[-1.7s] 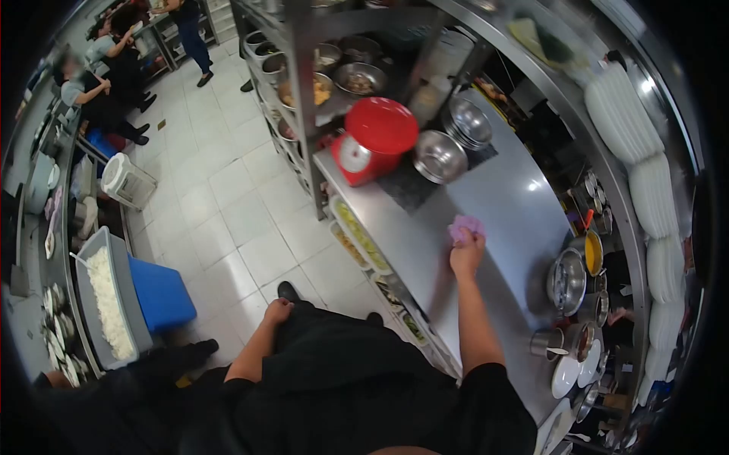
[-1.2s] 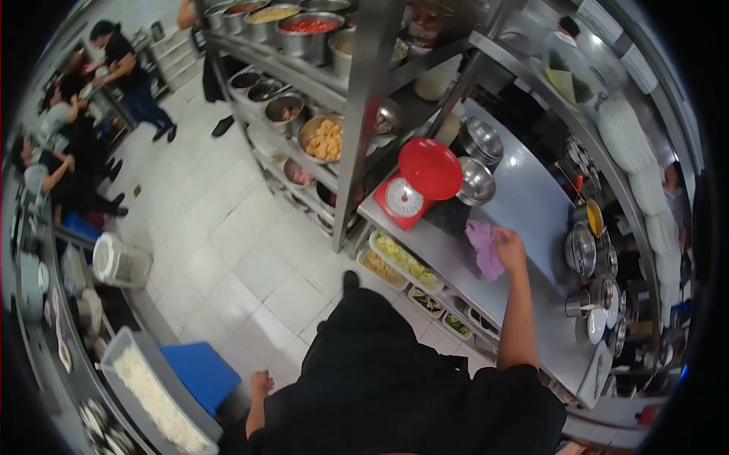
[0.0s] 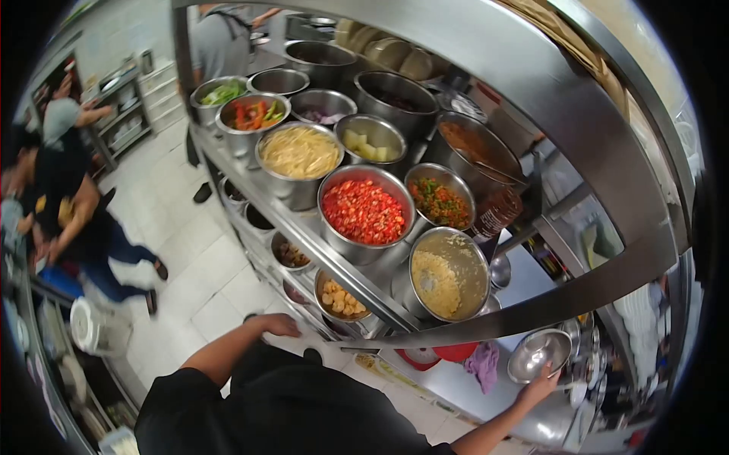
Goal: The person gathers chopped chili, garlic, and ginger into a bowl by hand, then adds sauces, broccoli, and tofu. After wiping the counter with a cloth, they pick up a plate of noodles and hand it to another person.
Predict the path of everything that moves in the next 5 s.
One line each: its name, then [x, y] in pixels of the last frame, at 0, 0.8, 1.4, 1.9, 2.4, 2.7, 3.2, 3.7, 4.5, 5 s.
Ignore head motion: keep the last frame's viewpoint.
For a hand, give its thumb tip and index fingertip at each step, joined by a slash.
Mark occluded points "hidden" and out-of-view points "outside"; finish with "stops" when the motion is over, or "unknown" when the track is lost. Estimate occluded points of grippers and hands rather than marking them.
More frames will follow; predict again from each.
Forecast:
small steel mixing bowl: [539, 356] [278, 310] [265, 272] [282, 287] [284, 288] [282, 288] [279, 286] [286, 294] [288, 294] [278, 285]
pinch of chopped red chili: hidden hidden [373, 193] [281, 294] [282, 294] [283, 295] [279, 295] [284, 303] [283, 306] [275, 299]
pinch of minced garlic: hidden hidden hidden hidden hidden hidden hidden [435, 245] [298, 292] [288, 283]
left hand: [297, 335]/[296, 331] [255, 294]/[303, 275] [243, 259]/[299, 241] [263, 268]/[314, 256] [268, 266]/[314, 259] [268, 266]/[315, 257] [267, 266]/[310, 261] [277, 272]/[320, 266] [279, 268]/[320, 263] [272, 261]/[313, 256]
right hand: [550, 360]/[554, 354] [356, 216]/[364, 201] [367, 207]/[373, 199] [312, 268]/[316, 253] [406, 248]/[408, 241] [440, 281]/[437, 271] [428, 288]/[422, 282] [450, 235]/[450, 230] [450, 204]/[453, 199] [450, 191]/[448, 189]

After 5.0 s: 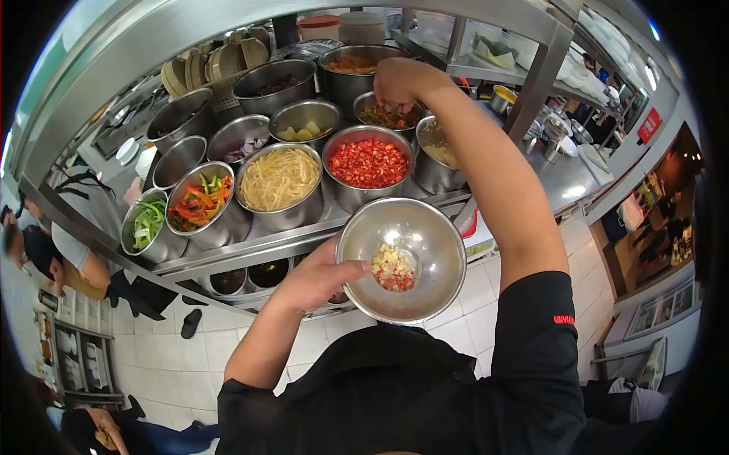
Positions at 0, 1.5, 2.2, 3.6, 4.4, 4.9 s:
small steel mixing bowl: [401, 260] [262, 271] [182, 257] [281, 63] [260, 352] [270, 375]
pinch of minced garlic: [388, 260] [255, 265] [187, 254] hidden hidden hidden
pinch of chopped green and red chili: [394, 110] [271, 285] [204, 272] hidden hidden hidden
long metal sauce spoon: [393, 65] [393, 65] [373, 60] hidden hidden hidden
left hand: [367, 260]/[373, 229] [209, 288]/[224, 228] [148, 287]/[150, 242] [256, 58]/[271, 62] [250, 367]/[232, 352] [264, 391]/[250, 383]
right hand: [391, 103]/[386, 103] [263, 223]/[252, 227] [371, 26]/[376, 21] [367, 22]/[370, 15] [248, 359]/[239, 364] [260, 384]/[257, 389]

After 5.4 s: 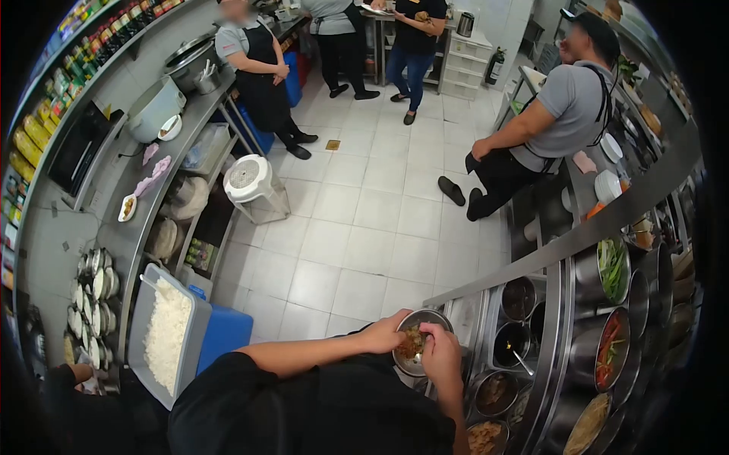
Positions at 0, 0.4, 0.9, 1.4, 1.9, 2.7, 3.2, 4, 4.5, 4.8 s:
small steel mixing bowl: [421, 341] [432, 347] [451, 346] [460, 335] [434, 289] [408, 207] [448, 190] [502, 177] [559, 256] [557, 269]
small metal spoon: hidden hidden hidden hidden hidden hidden hidden [576, 297] [569, 305] [565, 310]
left hand: [402, 332]/[414, 311] [408, 339]/[418, 317] [430, 337]/[445, 318] [439, 324]/[452, 303] [410, 278]/[412, 268] [395, 202]/[397, 195] [431, 186]/[430, 179] [502, 163]/[509, 169] [562, 239]/[570, 251] [564, 252]/[568, 267]
right hand: [430, 330]/[426, 326] [430, 348]/[430, 340] [448, 358]/[445, 349] [505, 327]/[508, 333] [401, 295]/[400, 260] [375, 175]/[373, 145] [400, 140]/[383, 115] [539, 208]/[540, 210] [566, 332]/[564, 343] [555, 340]/[552, 350]

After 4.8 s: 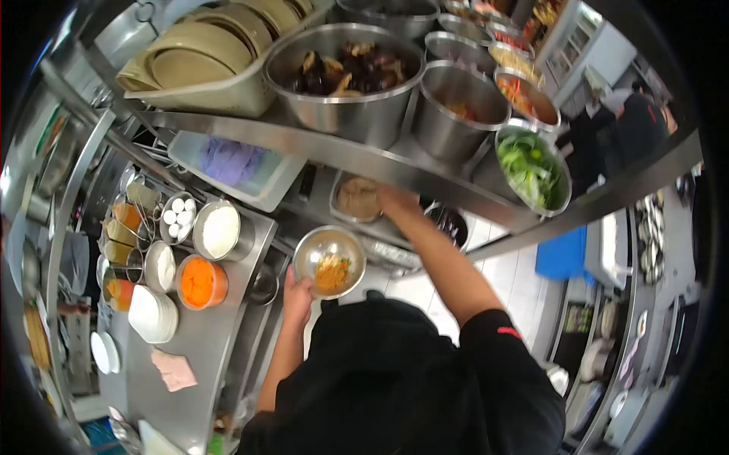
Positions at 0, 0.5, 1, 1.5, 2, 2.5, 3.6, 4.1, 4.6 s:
small steel mixing bowl: [329, 262] [326, 256] [326, 251] [325, 246] [331, 252] [324, 256] [334, 262] [429, 328] [511, 361]
left hand: [309, 279]/[304, 257] [300, 261]/[302, 236] [300, 254]/[303, 226] [300, 247]/[306, 227] [306, 251]/[310, 231] [301, 256]/[303, 236] [312, 263]/[317, 240] [420, 319]/[431, 307] [510, 350]/[517, 344]
right hand: [381, 176]/[381, 167] [379, 179]/[384, 170] [380, 206]/[387, 199] [391, 204]/[390, 202] [391, 199]/[392, 197] [388, 200]/[390, 200] [375, 209]/[378, 205] [455, 347]/[455, 339] [527, 370]/[528, 363]

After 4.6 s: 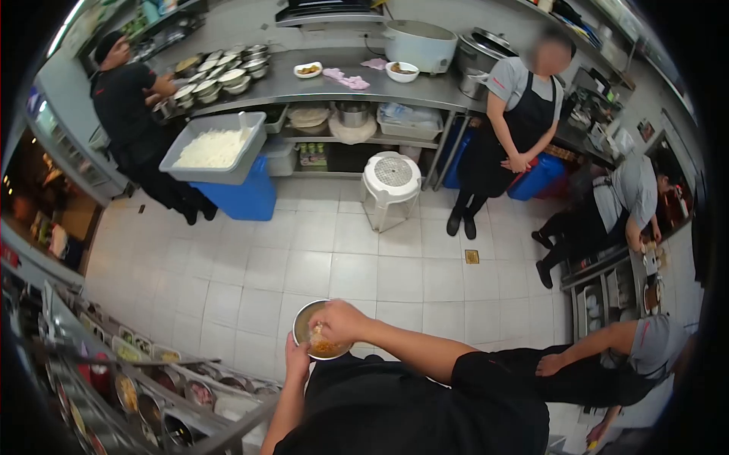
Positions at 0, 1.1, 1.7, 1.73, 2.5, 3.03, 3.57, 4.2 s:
small steel mixing bowl: [323, 330] [181, 224] [125, 206] [126, 204] [108, 192] [97, 193] [96, 175] [94, 161]
left hand: [307, 341]/[303, 326] [171, 232]/[171, 227] [117, 211]/[120, 207] [117, 210]/[120, 206] [101, 195]/[106, 190] [93, 195]/[97, 190] [91, 176]/[96, 172] [90, 162]/[94, 158]
right hand: [323, 326]/[315, 325] [358, 207]/[381, 206] [269, 222]/[286, 224] [270, 225]/[286, 231] [174, 271]/[175, 289] [143, 244]/[148, 245] [96, 249]/[97, 253] [125, 192]/[128, 193]

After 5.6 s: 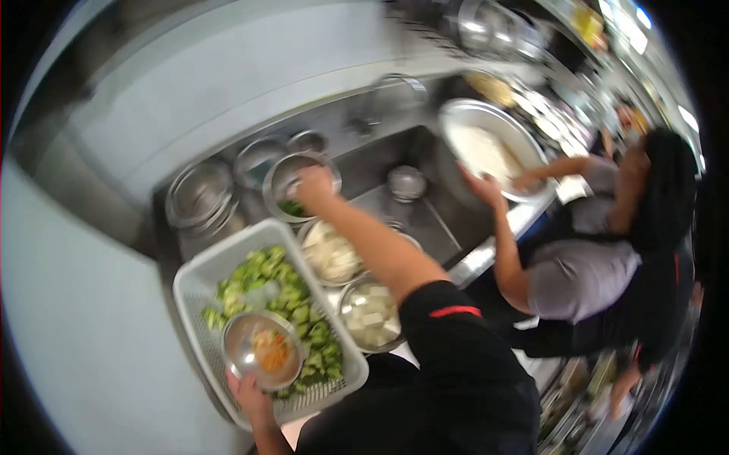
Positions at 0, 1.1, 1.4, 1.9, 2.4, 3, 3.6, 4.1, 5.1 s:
small steel mixing bowl: [262, 350] [455, 396] [511, 442] [543, 434] [573, 430] [560, 416] [562, 416] [549, 430] [555, 441]
bunch of green scallion pieces: [294, 207] [472, 416] [517, 449] [537, 430] [567, 426] [556, 415] [558, 415] [544, 426] [548, 438]
left hand: [252, 371]/[236, 350] [440, 409]/[449, 383] [505, 443]/[516, 431] [545, 430]/[550, 423] [575, 424]/[579, 419] [565, 414]/[564, 408] [568, 412]/[568, 407] [554, 423]/[556, 419] [558, 437]/[560, 431]
right hand: [300, 185]/[302, 179] [492, 420]/[494, 414] outside/[527, 454] outside [562, 445]/[563, 445] [551, 435]/[550, 437] [549, 441]/[547, 443] [569, 441]/[568, 439] [567, 447]/[567, 445]

